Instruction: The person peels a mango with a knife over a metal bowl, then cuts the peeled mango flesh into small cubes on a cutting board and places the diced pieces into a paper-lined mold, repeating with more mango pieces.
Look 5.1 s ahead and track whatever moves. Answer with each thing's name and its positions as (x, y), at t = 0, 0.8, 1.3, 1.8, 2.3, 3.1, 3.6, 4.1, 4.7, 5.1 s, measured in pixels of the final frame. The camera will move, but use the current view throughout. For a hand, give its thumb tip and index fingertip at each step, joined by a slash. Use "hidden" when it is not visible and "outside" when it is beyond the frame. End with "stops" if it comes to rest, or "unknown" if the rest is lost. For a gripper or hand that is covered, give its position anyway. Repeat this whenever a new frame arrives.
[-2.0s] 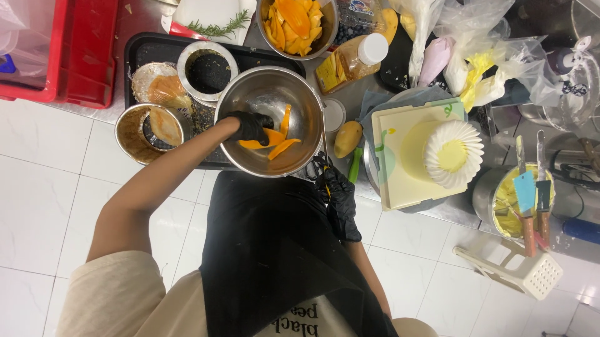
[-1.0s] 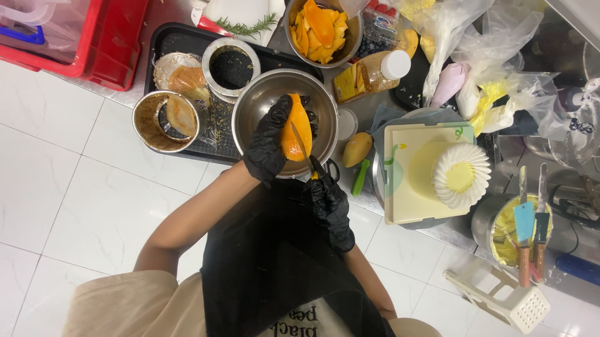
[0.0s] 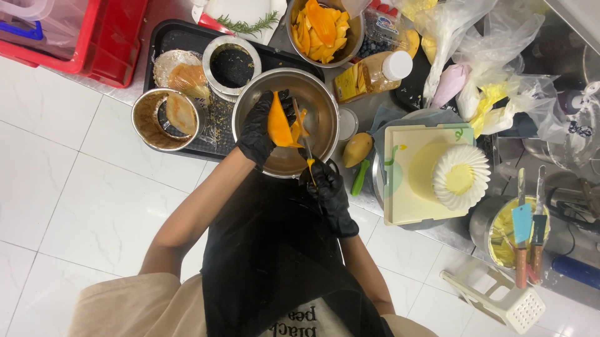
yellow-handled knife: (306, 142) (301, 141) (294, 132) (295, 164) (296, 154) (296, 129) (321, 148) (315, 148) (308, 135) (426, 173)
large peeled mango slice: (280, 123) (298, 131) (293, 131) (282, 118) (289, 124) (293, 130) (286, 132) (291, 141) (299, 145) (419, 170)
left hand: (268, 94)/(284, 91) (290, 100)/(309, 104) (278, 104)/(300, 98) (267, 87)/(288, 83) (275, 91)/(294, 94) (277, 102)/(300, 100) (289, 126)/(300, 112) (296, 139)/(304, 133) (302, 148)/(309, 145) (426, 175)/(431, 165)
right hand: (313, 165)/(303, 152) (310, 163)/(310, 157) (305, 157)/(307, 141) (301, 181)/(297, 171) (304, 170)/(305, 158) (306, 149)/(296, 157) (331, 164)/(324, 149) (324, 166)/(326, 139) (318, 158)/(321, 132) (426, 193)/(444, 156)

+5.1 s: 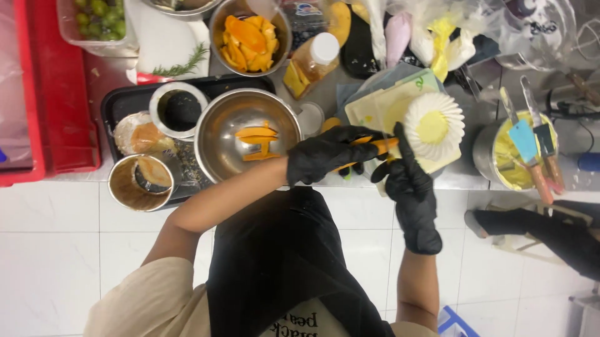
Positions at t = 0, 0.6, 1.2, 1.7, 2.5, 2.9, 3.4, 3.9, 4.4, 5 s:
yellow-handled knife: (387, 150) (469, 161) (455, 162) (457, 160) (444, 152) (467, 147) (445, 170) (437, 162) (454, 156) (450, 170)
large peeled mango slice: (373, 148) (430, 161) (443, 166) (428, 167) (436, 171) (434, 162) (446, 170) (444, 170) (434, 164) (436, 168)
left hand: (377, 151)/(387, 140) (440, 159)/(443, 154) (450, 175)/(449, 163) (435, 168)/(435, 153) (445, 174)/(444, 155) (441, 163)/(438, 141) (454, 171)/(456, 151) (450, 177)/(450, 156) (442, 167)/(441, 142) (438, 175)/(438, 160)
right hand: (391, 170)/(401, 129) (486, 179)/(475, 153) (462, 182)/(468, 154) (477, 179)/(462, 153) (458, 175)/(452, 152) (484, 168)/(465, 145) (461, 190)/(452, 172) (450, 185)/(450, 160) (472, 177)/(459, 154) (464, 190)/(465, 161)

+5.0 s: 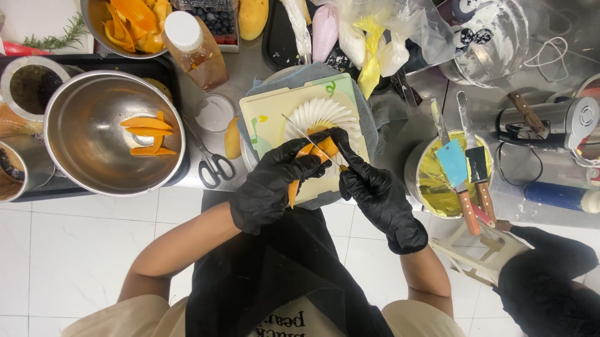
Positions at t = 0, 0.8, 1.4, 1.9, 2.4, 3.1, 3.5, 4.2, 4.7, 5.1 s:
yellow-handled knife: (327, 155) (343, 130) (327, 155) (316, 147) (329, 143) (329, 138) (354, 138) (330, 157) (326, 146) (336, 140)
large peeled mango slice: (312, 154) (295, 151) (305, 157) (312, 159) (306, 159) (297, 170) (271, 136) (318, 161) (310, 155) (306, 147)
left hand: (310, 163)/(318, 146) (297, 151)/(304, 130) (307, 157)/(318, 142) (313, 162)/(321, 151) (312, 160)/(320, 135) (314, 160)/(320, 128) (265, 131)/(283, 94) (310, 154)/(323, 159) (303, 161)/(315, 146) (295, 158)/(308, 136)
right hand: (345, 178)/(344, 143) (358, 149)/(352, 123) (344, 175)/(340, 140) (333, 175)/(335, 143) (345, 165)/(336, 146) (351, 164)/(336, 154) (371, 166)/(357, 143) (350, 177)/(352, 141) (334, 157)/(330, 125) (358, 168)/(344, 143)

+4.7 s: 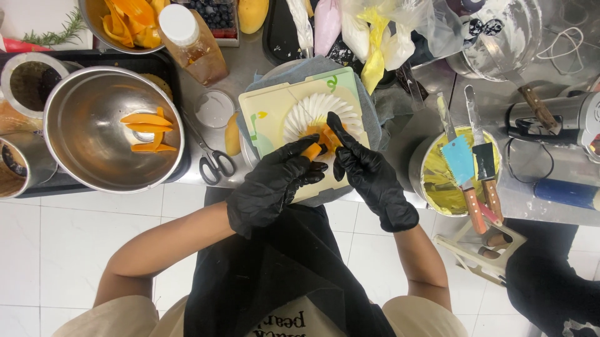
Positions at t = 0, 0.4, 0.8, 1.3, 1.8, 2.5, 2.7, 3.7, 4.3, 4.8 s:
yellow-handled knife: (328, 142) (338, 136) (323, 152) (323, 138) (321, 147) (309, 147) (314, 141) (309, 154) (318, 148) (336, 134)
large peeled mango slice: (311, 152) (308, 144) (322, 147) (307, 147) (304, 139) (313, 146) (311, 151) (309, 143) (324, 143) (323, 143)
left hand: (304, 158)/(317, 142) (296, 154)/(309, 132) (302, 156)/(311, 142) (300, 151)/(308, 130) (293, 149)/(300, 125) (302, 161)/(311, 148) (301, 159)/(308, 138) (297, 149)/(306, 127) (316, 151)/(324, 133) (321, 145)/(332, 108)
right hand: (336, 154)/(332, 121) (360, 165)/(346, 138) (343, 177)/(343, 148) (337, 152)/(332, 121) (343, 162)/(334, 135) (330, 172)/(330, 145) (332, 165)/(327, 137) (337, 177)/(328, 141) (336, 171)/(334, 138) (355, 157)/(345, 133)

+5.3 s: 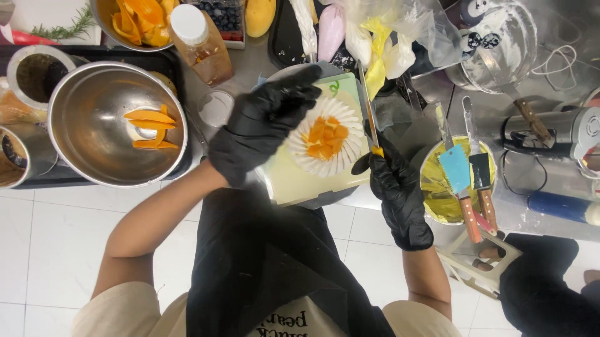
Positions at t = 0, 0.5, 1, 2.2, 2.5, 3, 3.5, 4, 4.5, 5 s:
yellow-handled knife: (372, 129) (355, 161) (351, 164) (340, 158) (330, 152) (324, 145) (321, 133) (335, 130) (331, 160) (328, 147)
narrow mango strip: (150, 116) (157, 115) (157, 115) (328, 156) (322, 161) (291, 206) (284, 197) (292, 184) (317, 168) (296, 159)
left hand: (304, 110)/(315, 80) (154, 125)/(151, 100) (162, 121)/(158, 110) (328, 152)/(336, 162) (324, 156)/(330, 161) (293, 199)/(309, 169) (283, 201)/(295, 168) (289, 183)/(305, 162) (314, 166)/(326, 158) (294, 162)/(306, 143)
right hand: (375, 162)/(374, 135) (366, 195)/(356, 167) (364, 196)/(356, 170) (353, 172)/(349, 136) (343, 169)/(339, 136) (338, 173)/(330, 134) (325, 151)/(336, 110) (333, 155)/(341, 115) (352, 184)/(344, 186) (347, 163)/(338, 170)

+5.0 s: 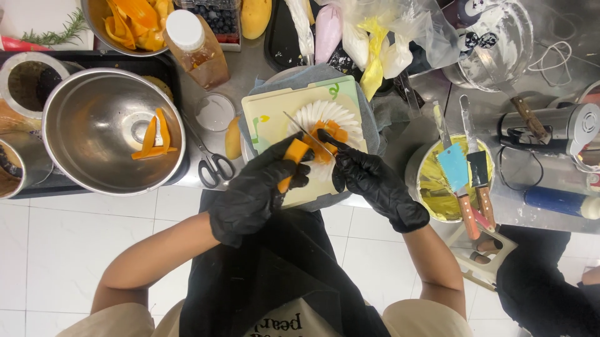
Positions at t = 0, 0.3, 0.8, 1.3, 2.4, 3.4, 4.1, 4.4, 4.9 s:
yellow-handled knife: (323, 147) (319, 141) (327, 163) (323, 148) (347, 121) (308, 113) (339, 115) (316, 121) (327, 114)
narrow mango strip: (292, 163) (268, 162) (321, 159) (325, 162) (297, 151) (274, 146) (278, 144) (286, 146) (288, 146)
left hand: (290, 164)/(301, 145) (265, 167)/(275, 141) (306, 168)/(316, 158) (320, 168)/(324, 148) (293, 161)/(300, 134) (269, 152)/(276, 124) (269, 149)/(278, 126) (277, 151)/(286, 131) (280, 149)/(292, 129)
right hand: (343, 163)/(335, 170) (343, 172)/(327, 135) (349, 183)/(339, 162) (342, 173)/(340, 145) (346, 142)/(351, 104) (318, 136)/(322, 89) (346, 132)/(344, 107) (323, 141)/(324, 102) (330, 136)/(335, 95)

